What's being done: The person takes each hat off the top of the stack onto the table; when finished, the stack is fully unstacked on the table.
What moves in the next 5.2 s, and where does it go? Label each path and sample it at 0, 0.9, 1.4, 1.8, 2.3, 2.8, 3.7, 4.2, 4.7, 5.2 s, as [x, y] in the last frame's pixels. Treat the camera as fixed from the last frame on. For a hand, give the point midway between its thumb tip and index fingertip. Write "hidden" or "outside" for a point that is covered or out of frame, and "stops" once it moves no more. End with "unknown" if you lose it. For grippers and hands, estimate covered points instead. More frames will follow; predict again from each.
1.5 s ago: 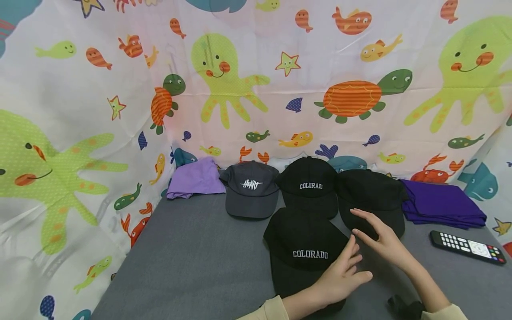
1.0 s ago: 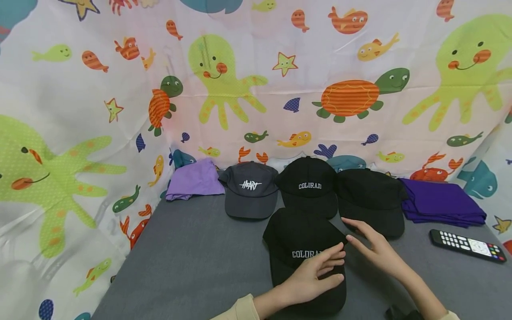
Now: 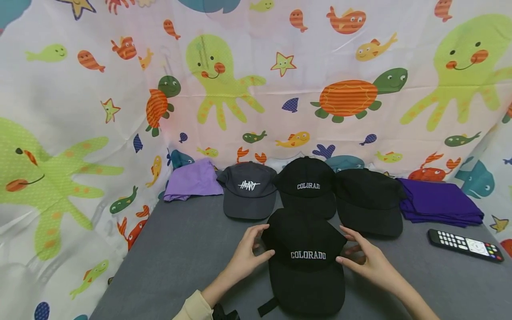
black COLORADO cap: [306, 258] [306, 263] [301, 262] [287, 259] [261, 257] [233, 263] [190, 263] [168, 260] [167, 249] [172, 246]
left hand: [275, 237] [275, 237] [269, 235] [257, 233] [233, 234] [208, 240] [173, 241] [154, 237] [148, 232] [152, 229]
right hand: [338, 240] [336, 246] [333, 245] [321, 241] [294, 239] [268, 247] [230, 257] [208, 252] [202, 245] [203, 242]

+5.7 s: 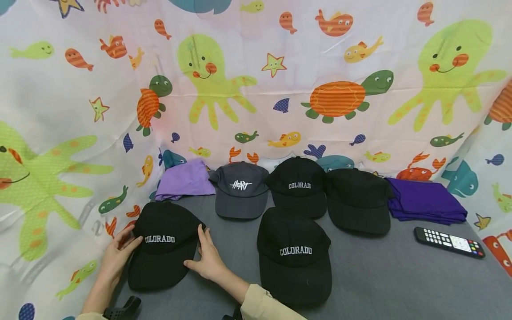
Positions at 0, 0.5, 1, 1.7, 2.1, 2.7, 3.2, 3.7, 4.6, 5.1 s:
left hand: [142, 228] [145, 225] [160, 221] [209, 225] [236, 230] [263, 237] [269, 238] stops
right hand: [195, 241] [195, 240] [198, 242] [220, 247] [240, 244] [269, 236] [294, 233] [314, 235] [320, 235] [322, 233]

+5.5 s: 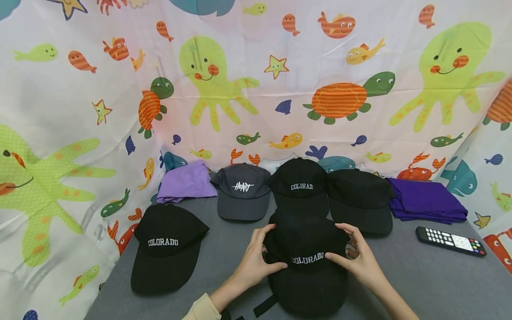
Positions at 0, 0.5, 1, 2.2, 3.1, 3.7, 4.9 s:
black COLORADO cap: [308, 262] [327, 265] [348, 268] [404, 282] [410, 280] stops
left hand: [283, 242] [301, 242] [318, 244] [367, 266] [378, 265] [377, 266] [356, 272]
right hand: [333, 237] [351, 240] [373, 244] [426, 261] [435, 259] [442, 255] [387, 232]

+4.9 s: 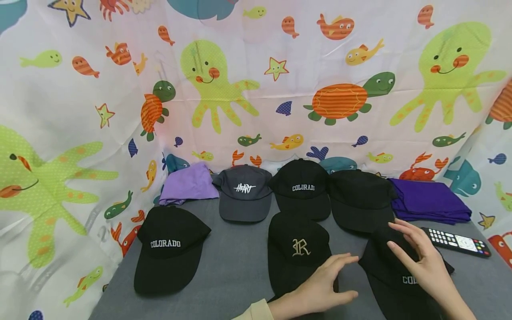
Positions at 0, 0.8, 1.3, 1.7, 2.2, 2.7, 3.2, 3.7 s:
black cap with gold R: [301, 255] [301, 255] [301, 255] [302, 255] [296, 259] [284, 259] [274, 259] [270, 259]
left hand: [358, 273] [300, 239] [279, 233] [279, 233] [276, 233] [266, 234] [256, 234] [252, 234]
right hand: [389, 232] [343, 235] [329, 243] [325, 242] [319, 242] [307, 242] [297, 243] [294, 242]

